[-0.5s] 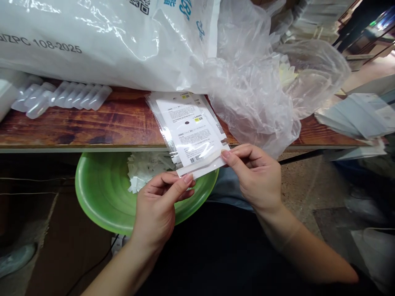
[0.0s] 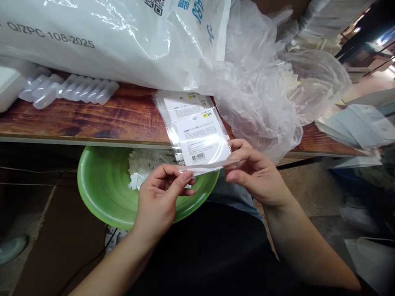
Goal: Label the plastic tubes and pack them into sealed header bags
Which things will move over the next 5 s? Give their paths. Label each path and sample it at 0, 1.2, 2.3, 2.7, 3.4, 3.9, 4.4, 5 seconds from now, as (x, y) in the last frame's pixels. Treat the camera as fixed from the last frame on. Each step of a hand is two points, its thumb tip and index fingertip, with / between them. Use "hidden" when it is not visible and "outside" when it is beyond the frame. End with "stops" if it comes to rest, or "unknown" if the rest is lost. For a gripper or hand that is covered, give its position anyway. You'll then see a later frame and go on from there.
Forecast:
clear header bag with printed card: (201, 141) (199, 141) (194, 142) (194, 144) (188, 144) (186, 147) (184, 153) (182, 154)
white adhesive backing strip: (205, 168) (207, 164) (201, 160) (200, 163) hidden hidden hidden hidden
left hand: (192, 175)/(184, 177) (193, 166)/(184, 176) (190, 174)/(177, 186) (190, 176)/(174, 189) (187, 194)/(173, 196) (187, 197)/(175, 200) (184, 189)/(182, 189) (185, 188)/(176, 190)
right hand: (224, 176)/(225, 167) (214, 164)/(216, 157) (219, 157)/(227, 160) (217, 160)/(226, 166) (225, 173)/(234, 174) (223, 174)/(232, 176) (211, 163)/(221, 165) (206, 163)/(222, 161)

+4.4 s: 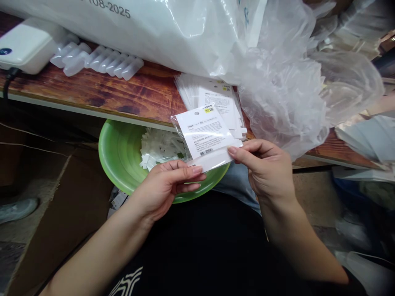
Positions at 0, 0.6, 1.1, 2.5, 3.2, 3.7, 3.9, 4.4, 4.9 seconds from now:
clear header bag with printed card: (205, 136) (203, 137) (182, 115) (112, 95) (118, 95) (25, 111) outside (60, 80) (100, 91)
left hand: (201, 170)/(198, 170) (202, 169)/(193, 171) (202, 166)/(189, 169) (155, 162)/(157, 163) (157, 164)/(161, 164) (91, 153)/(79, 156) (42, 152)/(28, 165) (100, 181)/(76, 194) (121, 169)/(103, 181)
right hand: (231, 149)/(240, 152) (227, 148)/(240, 150) (197, 156)/(194, 157) (149, 147)/(158, 156) (148, 150)/(163, 158) (184, 195)/(181, 183) (186, 180)/(167, 174) (180, 159)/(187, 120) (183, 149)/(198, 139)

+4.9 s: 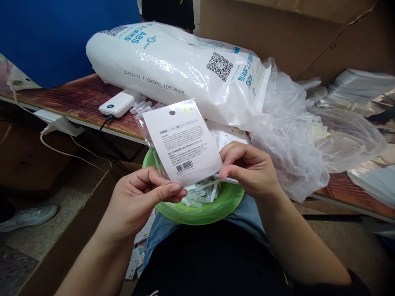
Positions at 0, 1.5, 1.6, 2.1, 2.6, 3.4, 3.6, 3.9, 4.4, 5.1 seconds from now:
clear header bag with printed card: (181, 142) (208, 154) (209, 153) (207, 145) (212, 142) (264, 163) (260, 177) (259, 185) (241, 224) (236, 211)
left hand: (180, 184)/(167, 191) (207, 181)/(193, 185) (208, 181)/(194, 183) (210, 178)/(197, 185) (220, 182)/(201, 189) (254, 163)/(265, 150) (246, 158)/(252, 155) (247, 161)/(247, 160) (250, 198)/(255, 188) (252, 213)/(231, 217)
right hand: (217, 176)/(228, 171) (232, 160)/(240, 164) (232, 159)/(241, 165) (229, 178)/(237, 169) (222, 182)/(218, 177) (262, 182)/(270, 158) (266, 192)/(265, 157) (268, 176)/(263, 160) unknown

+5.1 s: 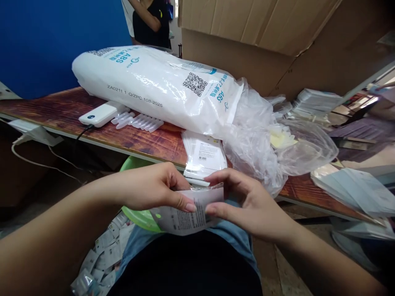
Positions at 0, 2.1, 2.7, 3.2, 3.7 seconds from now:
clear header bag with printed card: (206, 158) (202, 157) (164, 146) (155, 143) (160, 146)
left hand: (198, 211)/(184, 217) (133, 235)/(131, 238) (135, 146)/(140, 142) (159, 156)/(158, 158) (160, 158)/(162, 158)
right hand: (209, 214)/(209, 182) (210, 172)/(207, 157) (179, 149)/(172, 144) (165, 151)/(164, 151) (151, 130)/(142, 131)

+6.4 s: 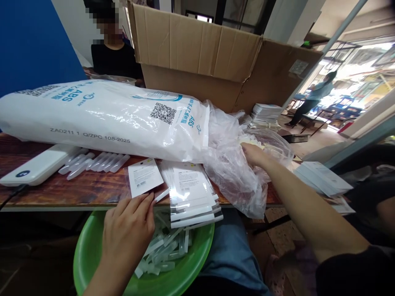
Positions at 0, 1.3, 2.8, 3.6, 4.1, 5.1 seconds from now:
clear header bag with printed card: (147, 179) (146, 180) (142, 182) (145, 179) (145, 179) (129, 260)
bunch of translucent plastic tubes: hidden (166, 181) hidden hidden hidden (132, 256)
left hand: (153, 202)/(154, 193) (156, 211)/(154, 196) (149, 210)/(150, 202) (153, 196)/(146, 196) (144, 191)/(144, 190) (126, 207)/(132, 204)
right hand: (242, 148)/(242, 146) (161, 184)/(164, 174) (151, 195)/(148, 190) (159, 189)/(147, 176) (155, 187)/(145, 176) (135, 222)/(141, 208)

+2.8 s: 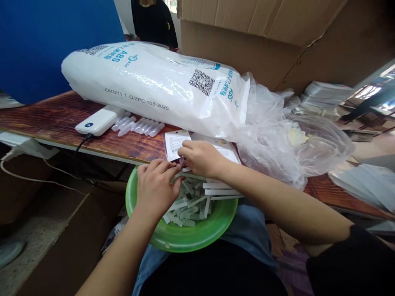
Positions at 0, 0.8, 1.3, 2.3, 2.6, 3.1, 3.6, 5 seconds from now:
clear header bag with printed card: (178, 149) (180, 147) (179, 147) (182, 205) (204, 223) (224, 225) (231, 216) (229, 181)
bunch of translucent plastic tubes: hidden hidden hidden (185, 203) (208, 215) (226, 214) (235, 206) hidden
left hand: (182, 174)/(183, 168) (187, 163)/(180, 162) (179, 157)/(178, 157) (179, 161)/(180, 162) (204, 175)/(205, 176) (221, 177)/(219, 178) (229, 171)/(225, 172) (218, 207)/(214, 204)
right hand: (186, 162)/(183, 157) (191, 159)/(180, 145) (187, 156)/(179, 145) (192, 175)/(191, 166) (253, 170)/(215, 184) (237, 201)/(230, 192) (251, 187)/(250, 186) (250, 207)/(251, 204)

